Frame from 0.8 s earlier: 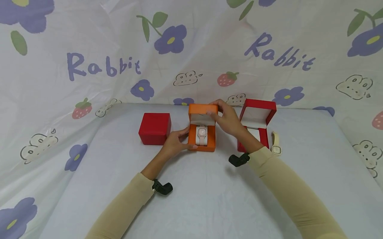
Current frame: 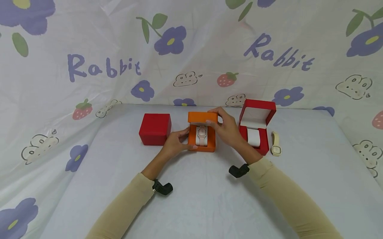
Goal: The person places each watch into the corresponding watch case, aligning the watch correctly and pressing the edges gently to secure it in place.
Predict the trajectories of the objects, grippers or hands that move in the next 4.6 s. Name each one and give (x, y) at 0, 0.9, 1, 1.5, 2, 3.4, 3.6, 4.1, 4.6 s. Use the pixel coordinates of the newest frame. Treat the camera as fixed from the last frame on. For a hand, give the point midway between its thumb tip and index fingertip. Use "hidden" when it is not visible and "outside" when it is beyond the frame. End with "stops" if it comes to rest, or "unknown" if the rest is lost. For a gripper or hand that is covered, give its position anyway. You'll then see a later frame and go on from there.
left hand: (197, 135) (197, 135) (197, 135) (197, 135) (197, 135) (197, 133) (197, 130) (201, 126) (215, 130)
right hand: (209, 117) (208, 124) (208, 126) (208, 132) (208, 136) (209, 137) (212, 135) (227, 136) (252, 138)

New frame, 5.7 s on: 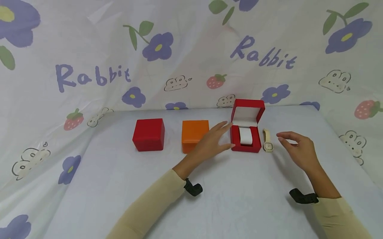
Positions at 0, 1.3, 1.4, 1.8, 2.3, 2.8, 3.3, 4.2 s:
cream wristwatch: (268, 144) (268, 144) (268, 144) (268, 144) (267, 144) (268, 141) (265, 140) (267, 134)
left hand: (232, 133) (242, 132) (241, 133) (242, 134) (241, 138) (242, 134) (242, 133) (245, 130)
right hand: (273, 135) (265, 142) (264, 142) (264, 142) (264, 143) (264, 141) (263, 140) (263, 131)

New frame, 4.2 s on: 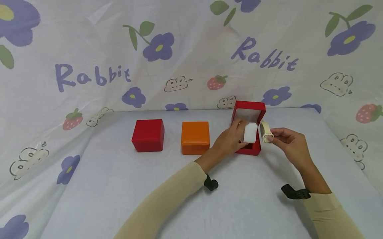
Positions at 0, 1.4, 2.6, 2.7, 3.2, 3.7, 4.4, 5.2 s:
cream wristwatch: (267, 136) (244, 124) (223, 123) (223, 123) (222, 124) stops
white watch cushion: (250, 133) (225, 128) (213, 126) (214, 126) (214, 126) (213, 125) (214, 125) (216, 127)
left hand: (245, 132) (223, 128) (213, 125) stops
right hand: (264, 134) (244, 119) (224, 118) (224, 118) (224, 119) (221, 119) (220, 123) (219, 126)

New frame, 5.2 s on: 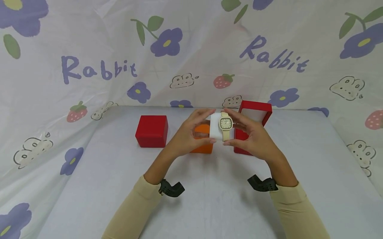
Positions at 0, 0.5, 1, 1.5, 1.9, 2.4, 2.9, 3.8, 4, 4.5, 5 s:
cream wristwatch: (226, 124) (225, 124) (224, 124) (223, 123) (222, 123) (222, 124) (221, 126) (221, 127) (221, 127) (217, 124) (218, 124)

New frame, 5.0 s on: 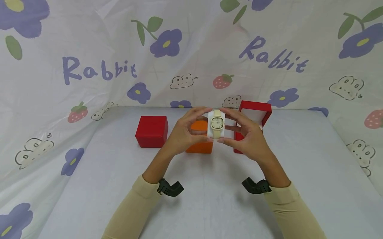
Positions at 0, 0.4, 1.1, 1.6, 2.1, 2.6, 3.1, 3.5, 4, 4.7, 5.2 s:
cream wristwatch: (217, 123) (217, 124) (217, 124) (219, 124) (227, 125) (236, 127) (245, 125) (249, 127) (251, 130) (252, 134) (253, 134)
white watch cushion: (216, 124) (216, 125) (216, 126) (218, 126) (227, 127) (235, 129) (243, 128) (248, 129) (250, 133) (252, 136) (252, 138)
left hand: (213, 123) (214, 123) (214, 125) (215, 126) (223, 127) (231, 128) (239, 126) (243, 128) (244, 131) (246, 134) (246, 135)
right hand: (221, 124) (221, 124) (222, 125) (223, 126) (230, 127) (238, 127) (245, 127) (250, 128) (251, 131) (252, 134) (252, 135)

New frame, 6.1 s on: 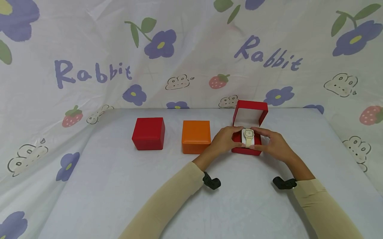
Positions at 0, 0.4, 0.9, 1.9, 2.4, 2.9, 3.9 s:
right hand: (249, 136) (248, 136) (249, 136) (249, 136) (252, 131) (268, 105) (252, 105)

